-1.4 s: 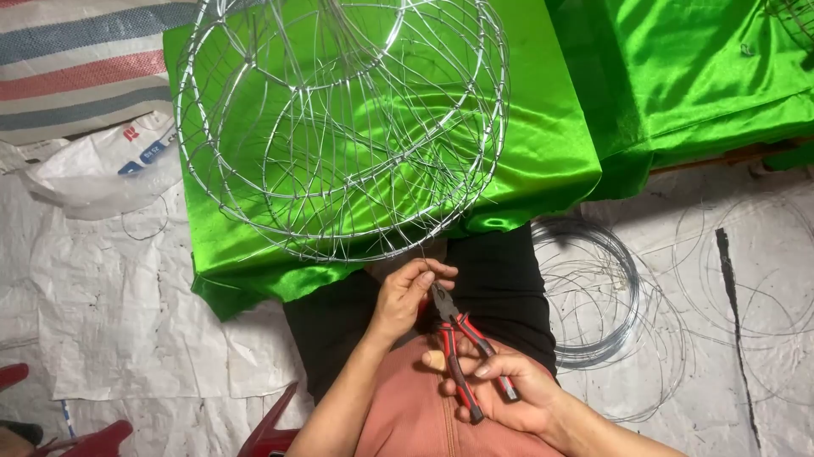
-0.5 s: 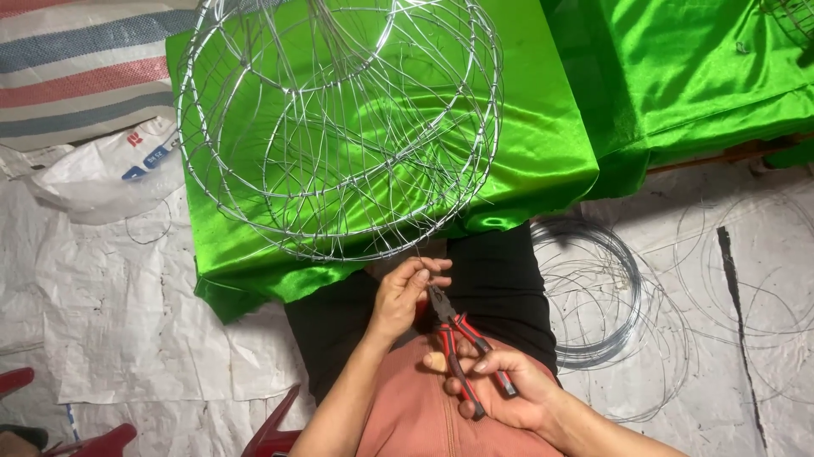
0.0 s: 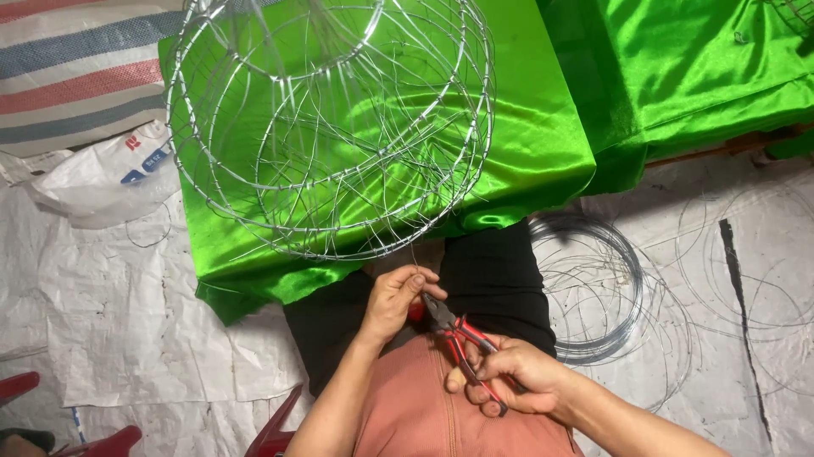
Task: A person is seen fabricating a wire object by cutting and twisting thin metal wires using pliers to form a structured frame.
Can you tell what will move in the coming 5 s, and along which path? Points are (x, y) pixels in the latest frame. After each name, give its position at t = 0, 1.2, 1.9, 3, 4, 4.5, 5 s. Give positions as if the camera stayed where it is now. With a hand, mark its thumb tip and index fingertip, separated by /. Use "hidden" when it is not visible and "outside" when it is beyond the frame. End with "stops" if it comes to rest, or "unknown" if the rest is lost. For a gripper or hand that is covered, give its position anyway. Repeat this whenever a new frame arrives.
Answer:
silver wire basket frame: (329, 104) (335, 120) (337, 121) (355, 110) (329, 102) (307, 69) (263, 30)
red and black pliers: (458, 340) (470, 304) (476, 310) (460, 304) (531, 212) (528, 168) (547, 182)
left hand: (425, 276)/(437, 280) (418, 279)/(429, 288) (423, 282)/(438, 274) (428, 301)/(428, 306) (384, 274)/(355, 244) (361, 231)/(337, 227) (275, 163)/(246, 153)
right hand: (479, 381)/(475, 358) (493, 310)/(478, 307) (501, 337)/(482, 316) (486, 315)/(468, 296) (529, 250)/(532, 219) (523, 202)/(528, 176) (544, 214)/(549, 191)

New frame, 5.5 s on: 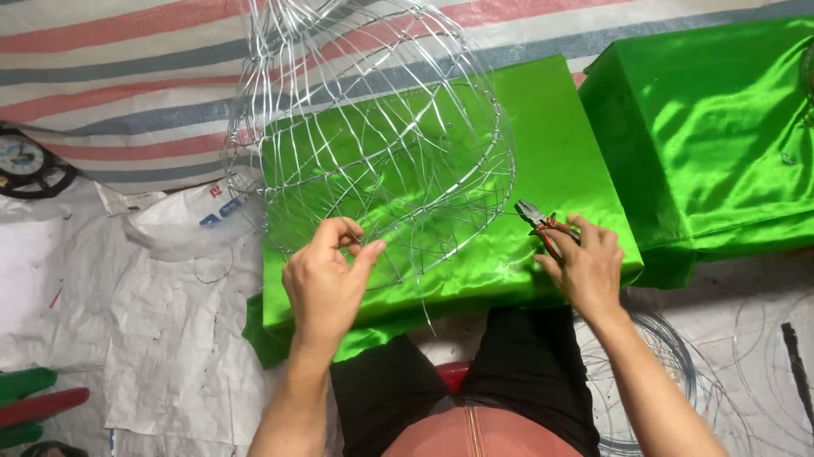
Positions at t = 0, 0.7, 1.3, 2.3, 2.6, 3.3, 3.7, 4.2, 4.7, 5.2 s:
silver wire basket frame: (371, 137) (381, 140) (386, 146) (390, 149) (388, 147) (389, 149) (389, 157) (388, 160) (390, 155) (389, 152)
left hand: (374, 239)/(360, 230) (390, 261)/(373, 249) (414, 274)/(374, 252) (413, 272)/(390, 258) (414, 270)/(391, 257) (424, 315)/(388, 300) (445, 322)/(410, 273) (444, 315)/(427, 289) (440, 300)/(416, 302) (433, 294)/(417, 299)
right hand: (541, 260)/(549, 235) (429, 278)/(445, 256) (449, 285)/(455, 268) (429, 291)/(454, 275) (445, 279)/(458, 269) (447, 277)/(454, 269) (453, 279)/(457, 270) (446, 286)/(449, 277) (445, 287)/(454, 276) (438, 275)/(427, 235)

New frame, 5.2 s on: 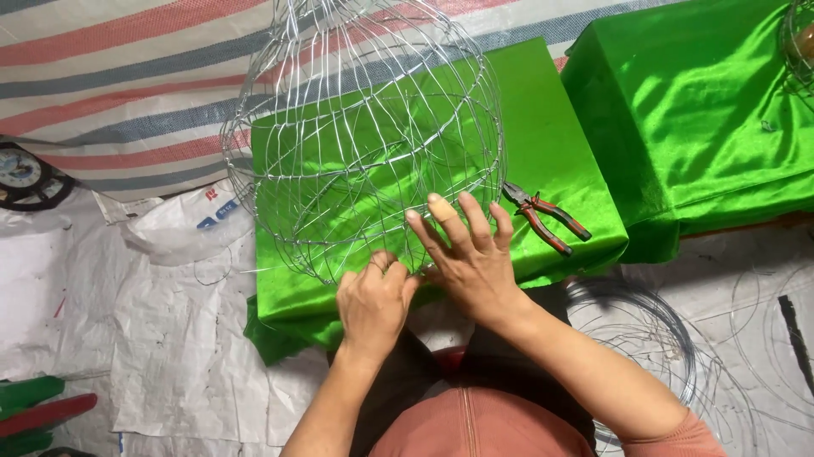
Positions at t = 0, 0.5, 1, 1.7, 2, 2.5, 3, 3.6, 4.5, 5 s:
silver wire basket frame: (365, 137) (367, 141) (368, 142) (368, 143) (368, 141) (365, 154) (372, 169) (361, 172) (372, 170) (372, 169)
left hand: (418, 275)/(402, 281) (414, 279)/(401, 284) (425, 279)/(405, 285) (423, 279)/(401, 288) (419, 265)/(398, 286) (432, 286)/(407, 303) (431, 298)/(417, 312) (429, 302)/(426, 303) (423, 303)/(422, 272) (430, 302)/(429, 289)
right hand: (421, 256)/(403, 214) (435, 243)/(407, 219) (424, 272)/(430, 229) (417, 278)/(430, 271) (422, 266)/(424, 270) (431, 300)/(422, 288) (432, 296)/(421, 292) (432, 295)/(415, 276) (426, 304)/(423, 288) (428, 295)/(419, 290)

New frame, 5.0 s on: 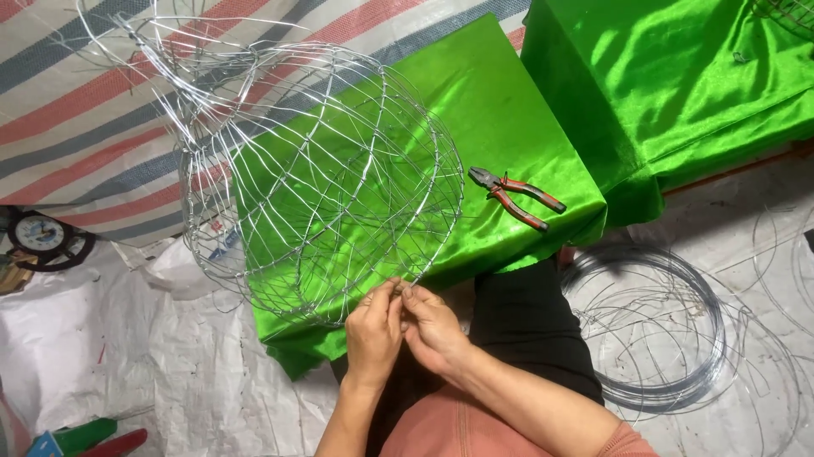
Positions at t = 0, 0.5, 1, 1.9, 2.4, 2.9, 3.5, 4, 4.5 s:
red and black pliers: (510, 193) (510, 193) (510, 193) (510, 193) (506, 193) (527, 187) (471, 344) (461, 319) (457, 315)
left hand: (402, 297)/(399, 284) (400, 298)/(396, 278) (401, 300)/(403, 304) (407, 305)/(407, 294) (404, 303)/(408, 290) (406, 303)/(410, 293) (410, 308)/(414, 293) (411, 309)/(411, 288) (408, 312)/(410, 283)
right hand: (403, 290)/(394, 286) (407, 288)/(397, 289) (405, 294)/(411, 320) (412, 312)/(411, 317) (508, 216)/(524, 207) (536, 202)/(547, 199) (499, 387)/(464, 362) (486, 351)/(461, 343) (487, 350)/(464, 346)

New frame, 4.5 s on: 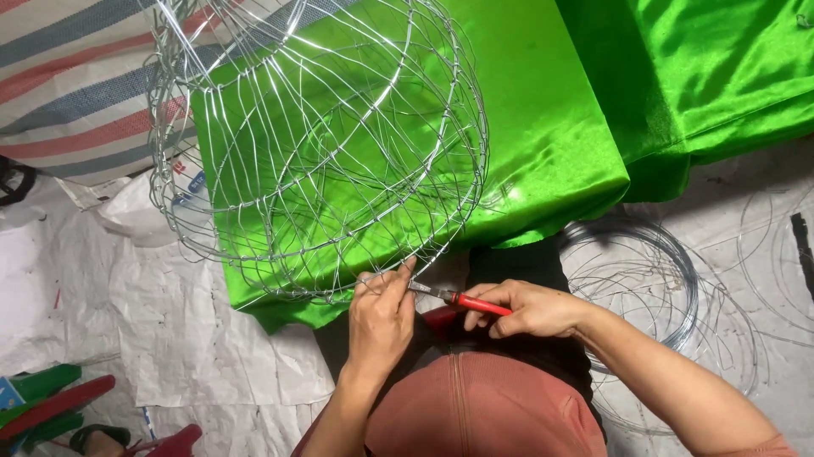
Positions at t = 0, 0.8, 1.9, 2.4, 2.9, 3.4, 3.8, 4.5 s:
silver wire basket frame: (319, 140) (321, 141) (313, 148) (321, 154) (319, 154) (339, 164) (355, 185) (357, 191)
red and black pliers: (463, 301) (472, 276) (468, 344) (472, 321) (571, 195) (538, 152) stops
left hand: (406, 292)/(412, 261) (398, 291)/(412, 278) (398, 287)/(388, 302) (413, 291)/(403, 276) (392, 295)/(402, 304) (401, 300)/(401, 307) (428, 320)/(433, 314) (450, 315)/(442, 334)
right hand: (492, 339)/(467, 333) (480, 270)/(489, 272) (483, 395)/(448, 359) (491, 369)/(461, 335) (585, 223)/(586, 196) (479, 290)/(476, 281) (440, 298)/(433, 300) (430, 284)/(428, 287)

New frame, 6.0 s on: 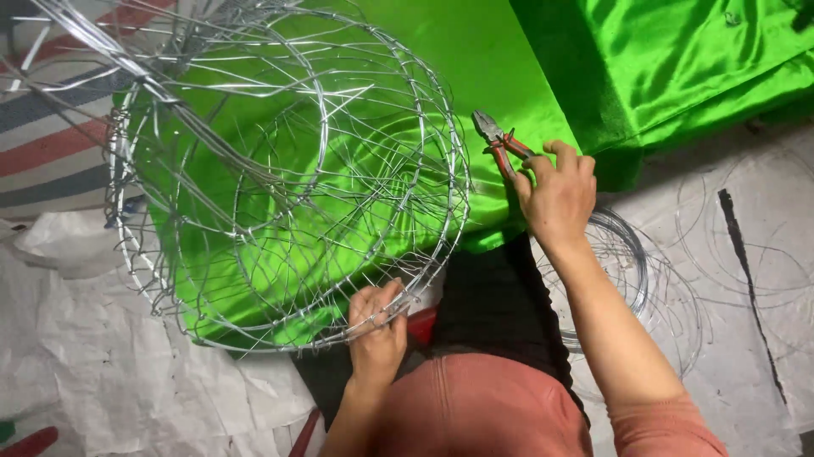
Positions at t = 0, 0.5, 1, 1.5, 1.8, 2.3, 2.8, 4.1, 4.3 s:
silver wire basket frame: (290, 171) (296, 170) (295, 170) (288, 164) (288, 164) (274, 165) (263, 171) stops
red and black pliers: (506, 150) (525, 147) (482, 354) (449, 354) (447, 348) (442, 340) stops
right hand: (517, 177)/(530, 165) (530, 159)/(541, 160) (512, 395)/(512, 380) (482, 397)/(425, 359) (480, 385)/(468, 367) (467, 376)/(418, 343) (466, 378)/(416, 345) (465, 378)/(431, 359) (474, 384)/(428, 360)

